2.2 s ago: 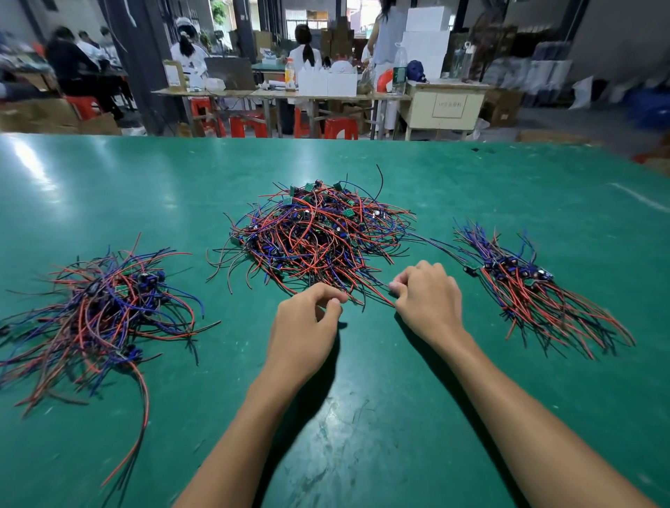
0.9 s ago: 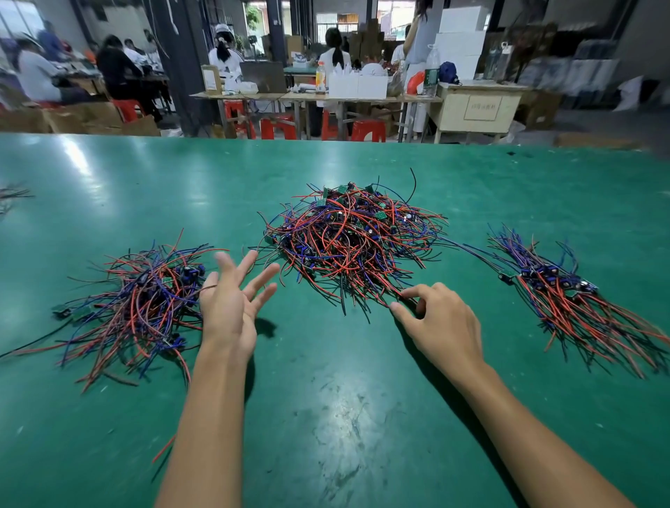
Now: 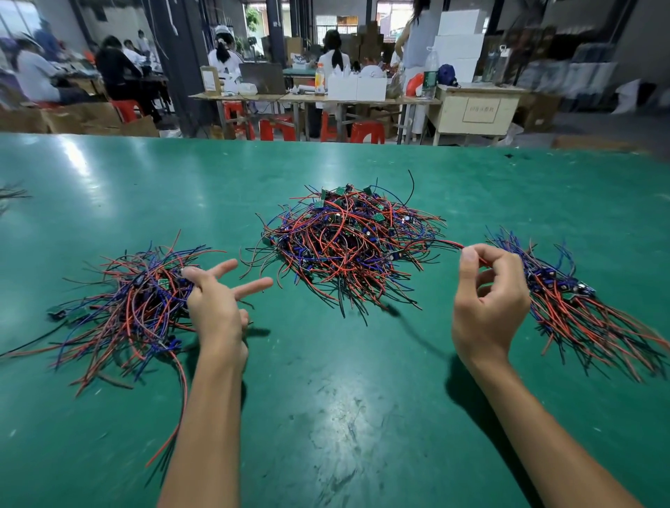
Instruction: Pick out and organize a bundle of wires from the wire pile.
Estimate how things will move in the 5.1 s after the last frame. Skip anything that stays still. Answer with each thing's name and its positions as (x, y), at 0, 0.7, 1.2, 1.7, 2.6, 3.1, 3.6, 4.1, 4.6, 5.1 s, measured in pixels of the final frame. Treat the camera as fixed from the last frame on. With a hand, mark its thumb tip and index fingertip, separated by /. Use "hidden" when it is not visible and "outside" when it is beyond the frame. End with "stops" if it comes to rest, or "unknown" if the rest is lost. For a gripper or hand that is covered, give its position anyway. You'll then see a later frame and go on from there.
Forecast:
small circuit board with red, black and blue wires: (389, 262) (381, 272) (378, 265) (382, 271) (412, 299) (393, 329) (383, 339) (377, 334) (385, 336) (375, 324)
left hand: (185, 263)/(233, 261) (191, 245)/(211, 243) (262, 238)/(237, 206) (372, 282)/(388, 263) (385, 328)/(402, 328) (394, 311)/(409, 322) (395, 321)/(398, 324) (382, 299)/(398, 324) (395, 318)/(402, 322) (383, 307)/(392, 311)
right hand: (473, 250)/(468, 256) (466, 254)/(460, 262) (476, 245)/(469, 251) (476, 235)/(482, 233) (419, 275)/(421, 272) (391, 297)/(385, 293) (389, 297)/(398, 294) (393, 290)/(386, 292) (399, 287)/(393, 285) (386, 288)/(367, 292)

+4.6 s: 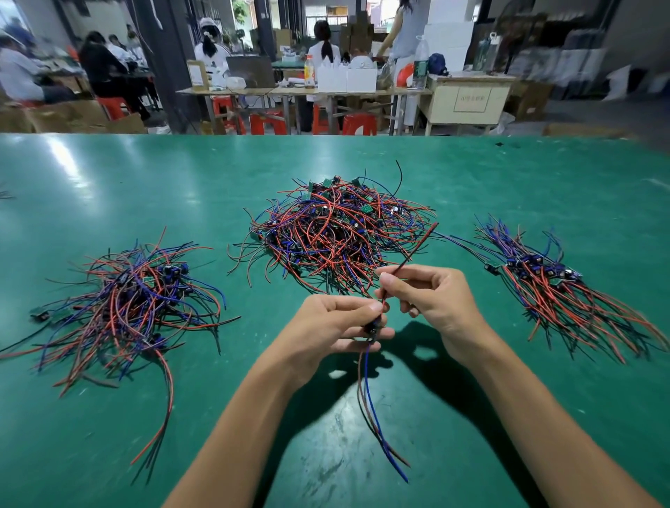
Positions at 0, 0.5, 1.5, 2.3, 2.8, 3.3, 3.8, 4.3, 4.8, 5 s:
small circuit board with red, black and blue wires: (372, 327) (362, 315) (357, 339) (340, 268) (378, 274) (384, 314) (372, 316) (367, 319) (372, 336) (371, 343)
left hand: (380, 308)/(388, 312) (369, 298)/(377, 302) (377, 324)/(381, 327) (331, 263)/(330, 261) (366, 285)/(359, 272) (384, 305)/(382, 290) (379, 298)/(384, 302) (376, 302)/(384, 313) (389, 321)/(394, 337) (389, 328)/(394, 344)
right hand: (384, 278)/(378, 275) (372, 279)/(353, 283) (421, 270)/(407, 272) (368, 270)/(351, 274) (391, 253)/(374, 264) (376, 274)/(374, 266) (378, 269)/(362, 276) (378, 282)/(353, 289) (408, 263)/(391, 261) (404, 271)/(387, 278)

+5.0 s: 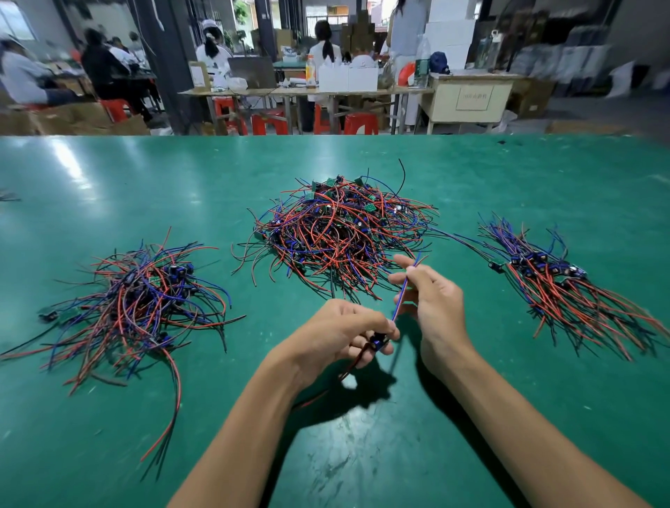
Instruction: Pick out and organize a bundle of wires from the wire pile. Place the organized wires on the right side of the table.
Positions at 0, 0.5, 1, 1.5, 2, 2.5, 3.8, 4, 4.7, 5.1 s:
small circuit board with red, black and blue wires: (377, 341) (375, 324) (403, 284) (411, 269) (411, 267) (504, 231) hidden hidden hidden hidden
left hand: (395, 326)/(400, 342) (389, 300)/(397, 314) (370, 302)/(375, 292) (353, 286)/(357, 291) (355, 290)/(358, 292) (357, 278)/(361, 298) (367, 289)/(368, 274) (349, 270)/(366, 269) (347, 285)/(361, 283) (356, 293)/(365, 292)
right hand: (408, 269)/(392, 277) (393, 260)/(370, 263) (437, 247)/(420, 257) (445, 242)/(432, 251) (445, 242)/(433, 256) (503, 185)/(474, 199) (412, 255)/(409, 262) (368, 285)/(367, 293) (398, 262)/(400, 272) (427, 251)/(426, 261)

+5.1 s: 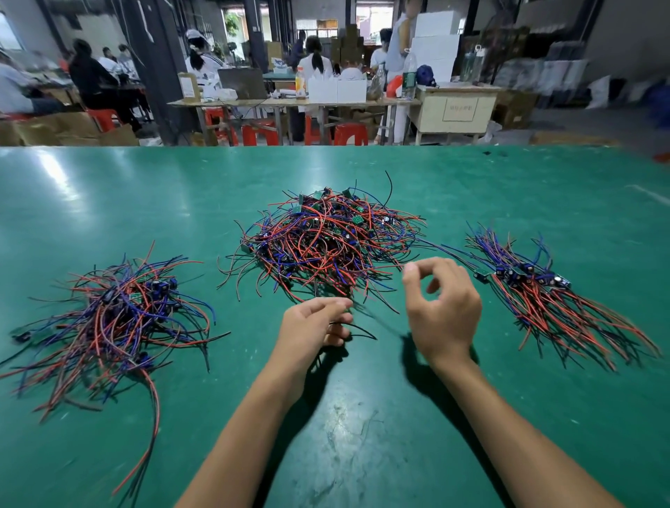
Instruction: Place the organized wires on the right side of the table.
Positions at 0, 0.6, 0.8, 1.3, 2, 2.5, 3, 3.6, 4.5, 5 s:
small green circuit board with colored wires: (361, 283) (375, 286) (360, 292) (369, 293) (296, 288) (293, 279) (169, 207) hidden hidden hidden
small circuit board with red, black and blue wires: hidden hidden hidden hidden hidden hidden hidden hidden (414, 330) (316, 238)
left hand: (343, 307)/(352, 306) (360, 318)/(364, 291) (369, 310)/(360, 289) (383, 307)/(376, 307) (292, 265)/(298, 269) (276, 270)/(307, 259) (186, 219)/(215, 200) (287, 273)/(298, 259) (404, 359)/(403, 329) (306, 253)/(329, 259)
right hand: (414, 264)/(413, 274) (463, 237)/(452, 246) (446, 234)/(435, 244) (457, 227)/(444, 236) (357, 326)/(365, 335) (420, 261)/(401, 286) (396, 287)/(394, 305) (384, 296)/(386, 299) (403, 269)/(394, 264) (408, 271)/(388, 276)

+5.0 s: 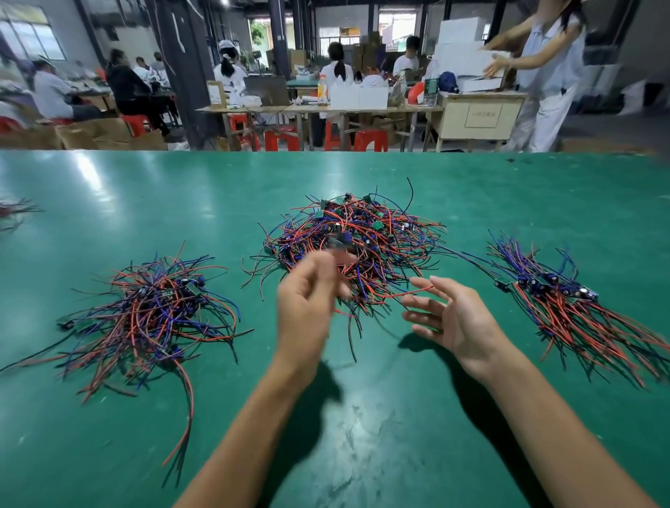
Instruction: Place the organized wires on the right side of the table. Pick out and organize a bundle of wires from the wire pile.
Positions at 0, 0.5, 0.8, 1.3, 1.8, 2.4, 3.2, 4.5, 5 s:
small circuit board with red, black and blue wires: (339, 242) (160, 283) (140, 281) hidden hidden hidden hidden hidden hidden
small circuit board with red, black and blue wires: hidden hidden hidden (373, 303) (383, 327) (357, 280) (387, 283) (367, 331) (360, 356)
left hand: (330, 256)/(352, 263) (227, 295)/(153, 266) (219, 288)/(154, 277) (294, 280)/(274, 235) (375, 317)/(390, 302) (351, 290)/(362, 285) (362, 295)/(365, 279) (375, 321)/(391, 333) (382, 343)/(395, 364)
right hand: (428, 277)/(407, 282) (395, 313)/(384, 305) (379, 324)/(377, 318) (432, 271)/(420, 274) (422, 267)/(410, 265) (378, 284)/(380, 305) (402, 266)/(389, 284) (390, 302)/(366, 305) (426, 293)/(422, 299)

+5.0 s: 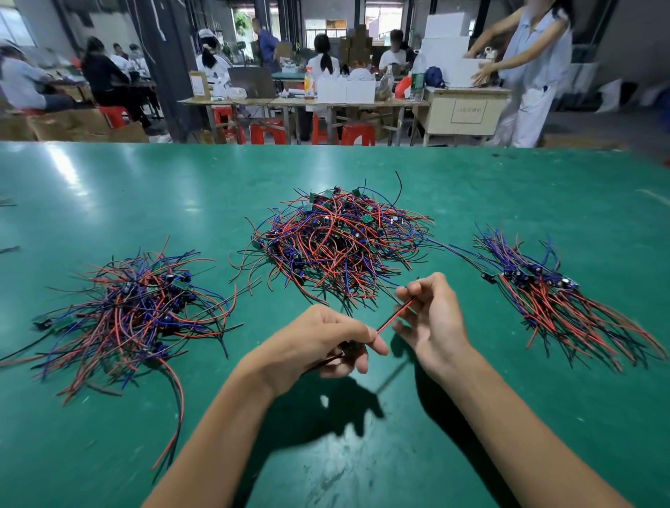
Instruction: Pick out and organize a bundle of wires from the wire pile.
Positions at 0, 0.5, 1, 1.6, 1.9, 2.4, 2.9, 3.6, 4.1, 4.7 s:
small circuit board with red, black and blue wires: (351, 348) (324, 273) (362, 284) (369, 329) (366, 326) (392, 350) (382, 309) (412, 274) (423, 275) (535, 266)
left hand: (373, 334)/(386, 354) (314, 259)/(327, 259) (353, 284)/(353, 285) (369, 306)/(378, 306) (362, 311)/(375, 318) (397, 332)/(406, 346) (378, 306)/(392, 316) (363, 290)/(375, 322) (372, 298)/(377, 321) (357, 293)/(370, 320)
right hand: (416, 285)/(412, 290) (321, 323)/(327, 302) (382, 265)/(365, 270) (371, 288)/(373, 306) (362, 294)/(342, 303) (421, 276)/(401, 282) (383, 273)/(364, 285) (423, 253)/(411, 261) (439, 251)/(422, 251) (499, 267)/(534, 253)

